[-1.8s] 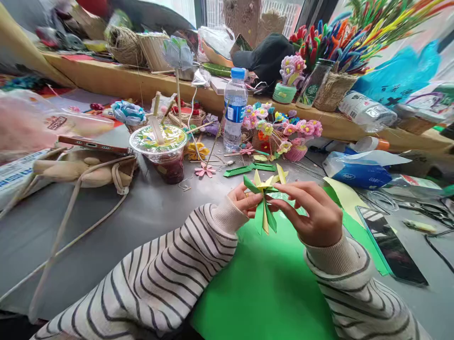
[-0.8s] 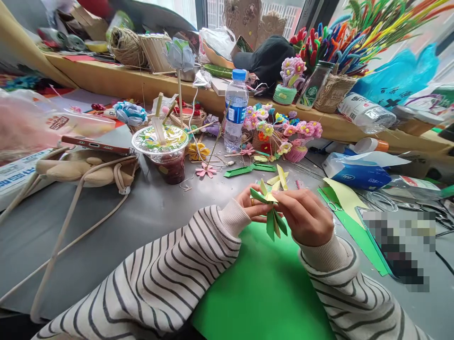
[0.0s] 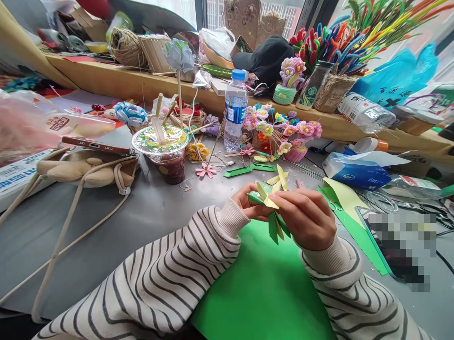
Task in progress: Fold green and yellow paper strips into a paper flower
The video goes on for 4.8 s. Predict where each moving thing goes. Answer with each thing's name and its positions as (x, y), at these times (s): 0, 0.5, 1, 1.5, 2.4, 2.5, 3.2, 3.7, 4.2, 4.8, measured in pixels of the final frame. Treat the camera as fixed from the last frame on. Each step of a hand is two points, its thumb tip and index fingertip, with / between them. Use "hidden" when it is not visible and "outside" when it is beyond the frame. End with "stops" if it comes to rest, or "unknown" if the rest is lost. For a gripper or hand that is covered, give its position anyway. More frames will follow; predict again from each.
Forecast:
green and yellow folded paper flower: (270, 205) (260, 193) (272, 191) (270, 190) (269, 191) (269, 191) (267, 190) (261, 184) (265, 185) (263, 197)
left hand: (276, 210)/(263, 197) (262, 199)/(253, 189) (269, 205)/(271, 192) (269, 204)/(263, 192) (273, 206)/(263, 198) (272, 206)/(263, 198) (267, 201)/(264, 194) (263, 195)/(263, 190) (263, 195)/(251, 181) (266, 205)/(266, 190)
right hand: (278, 208)/(270, 199) (269, 203)/(271, 202) (280, 198)/(279, 196) (271, 202)/(271, 199) (270, 198)/(275, 201) (271, 198)/(275, 200) (273, 194)/(276, 190) (271, 206)/(262, 198) (281, 197)/(276, 190) (283, 193)/(277, 190)

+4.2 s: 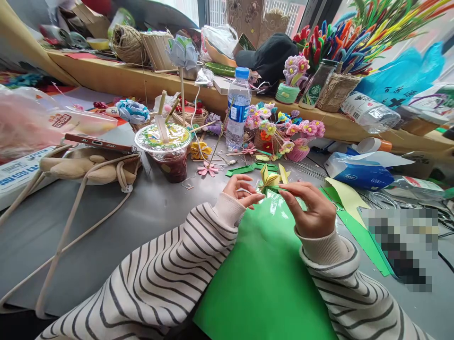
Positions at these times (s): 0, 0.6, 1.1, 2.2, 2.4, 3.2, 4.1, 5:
green and yellow folded paper flower: (268, 184) (265, 196) (266, 193) (266, 192) (266, 193) (268, 190) (270, 192) (269, 198)
left hand: (266, 194)/(253, 180) (269, 205)/(268, 190) (270, 201)/(264, 184) (265, 196)/(256, 180) (268, 197)/(257, 182) (268, 199)/(248, 179) (268, 199)/(251, 176) (269, 206)/(259, 179)
right hand: (284, 196)/(280, 190) (286, 193)/(281, 189) (286, 193)/(275, 190) (284, 196)/(275, 187) (280, 199)/(275, 188) (286, 198)/(279, 189) (293, 205)/(282, 197) (283, 209)/(279, 210)

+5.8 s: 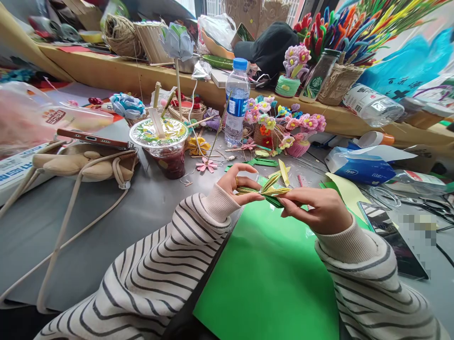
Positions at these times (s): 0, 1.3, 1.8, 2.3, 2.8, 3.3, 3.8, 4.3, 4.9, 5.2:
green and yellow folded paper flower: (267, 192) (268, 195) (268, 193) (267, 193) (268, 193) (271, 193) (268, 192) (270, 197) (270, 211) (269, 213)
left hand: (266, 199)/(256, 174) (266, 203)/(257, 180) (266, 199)/(254, 179) (264, 198)/(256, 180) (266, 190)/(253, 183) (268, 197)/(272, 195) (263, 199)/(268, 192) (268, 202)/(263, 193) (272, 213)/(265, 204) (271, 214)/(265, 204)
right hand: (283, 202)/(279, 212) (282, 206)/(270, 208) (277, 202)/(276, 213) (278, 201)/(275, 212) (280, 192)/(273, 205) (275, 193)/(271, 205) (278, 188)/(283, 191) (273, 198)/(277, 197) (268, 204)/(277, 206) (268, 207)/(278, 208)

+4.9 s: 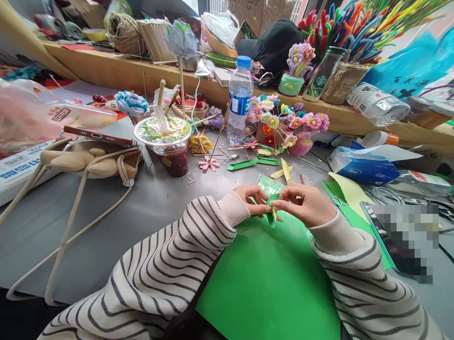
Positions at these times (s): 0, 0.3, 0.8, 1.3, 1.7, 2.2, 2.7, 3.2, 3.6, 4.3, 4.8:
green and yellow folded paper flower: (272, 210) (272, 212) (270, 212) (270, 212) (267, 215) (266, 214) (265, 215) (265, 210) (268, 202) (270, 200) (273, 207)
left hand: (275, 212)/(267, 202) (274, 213)/(267, 202) (272, 212)/(266, 201) (273, 213)/(270, 203) (272, 205)/(268, 203) (271, 203)/(266, 201) (270, 204)/(266, 204) (269, 199)/(264, 200) (269, 201)/(266, 191) (272, 202)/(267, 197) (274, 208)/(267, 200)
right hand: (271, 202)/(280, 205) (271, 206)/(280, 206) (269, 205)/(276, 205) (269, 205)/(275, 205) (272, 206)/(279, 206) (272, 208)/(276, 208) (270, 209)/(275, 208) (272, 201)/(273, 200) (273, 197)/(277, 195) (274, 203)/(275, 199) (279, 205)/(278, 202)

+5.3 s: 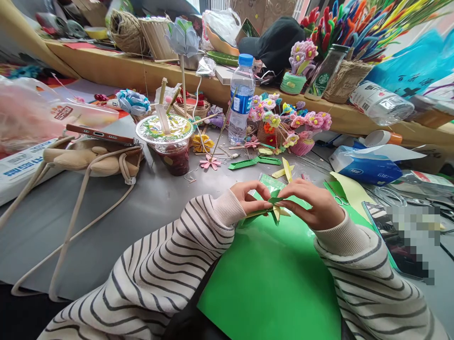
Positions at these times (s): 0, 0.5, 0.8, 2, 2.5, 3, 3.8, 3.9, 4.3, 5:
green and yellow folded paper flower: (274, 208) (273, 209) (273, 210) (272, 201) (273, 196) (273, 192) (265, 194) (265, 194) (265, 191) (270, 185)
left hand: (277, 207)/(268, 200) (276, 207)/(268, 199) (275, 208)/(268, 200) (274, 201)/(264, 197) (271, 201)/(263, 184) (274, 198)/(266, 190) (264, 197)/(267, 192) (264, 196)/(266, 191) (264, 195)/(264, 190) (267, 191)/(269, 182)
right hand: (280, 203)/(278, 202) (277, 202)/(278, 202) (277, 204)/(277, 203) (277, 198)/(276, 198) (280, 196)/(277, 193) (279, 195)/(279, 191) (274, 196)/(272, 194) (274, 195)/(272, 193) (271, 195)/(272, 193) (281, 193)/(280, 190)

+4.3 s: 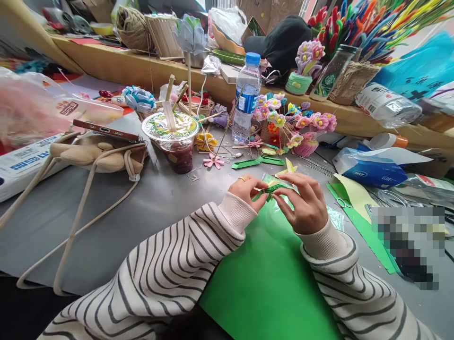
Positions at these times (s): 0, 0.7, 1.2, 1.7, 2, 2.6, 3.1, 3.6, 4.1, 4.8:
green and yellow folded paper flower: (269, 191) (274, 185) (276, 198) (277, 196) (277, 198) (277, 196) (279, 201) (279, 202) (276, 201) (275, 198)
left hand: (267, 195)/(267, 189) (271, 191)/(273, 182) (273, 201)/(272, 192) (275, 199)/(272, 191) (277, 201)/(272, 193) (277, 201)/(273, 192) (281, 203)/(273, 195) (281, 204)/(273, 195) (279, 199)/(270, 194) (276, 196)/(267, 191)
right hand: (275, 195)/(275, 193) (285, 193)/(284, 190) (283, 197)/(286, 194) (284, 195)/(287, 190) (283, 197)/(285, 194) (282, 196)/(283, 194) (288, 198)/(288, 196) (287, 199)/(287, 196) (281, 198)/(280, 195) (280, 196)/(278, 195)

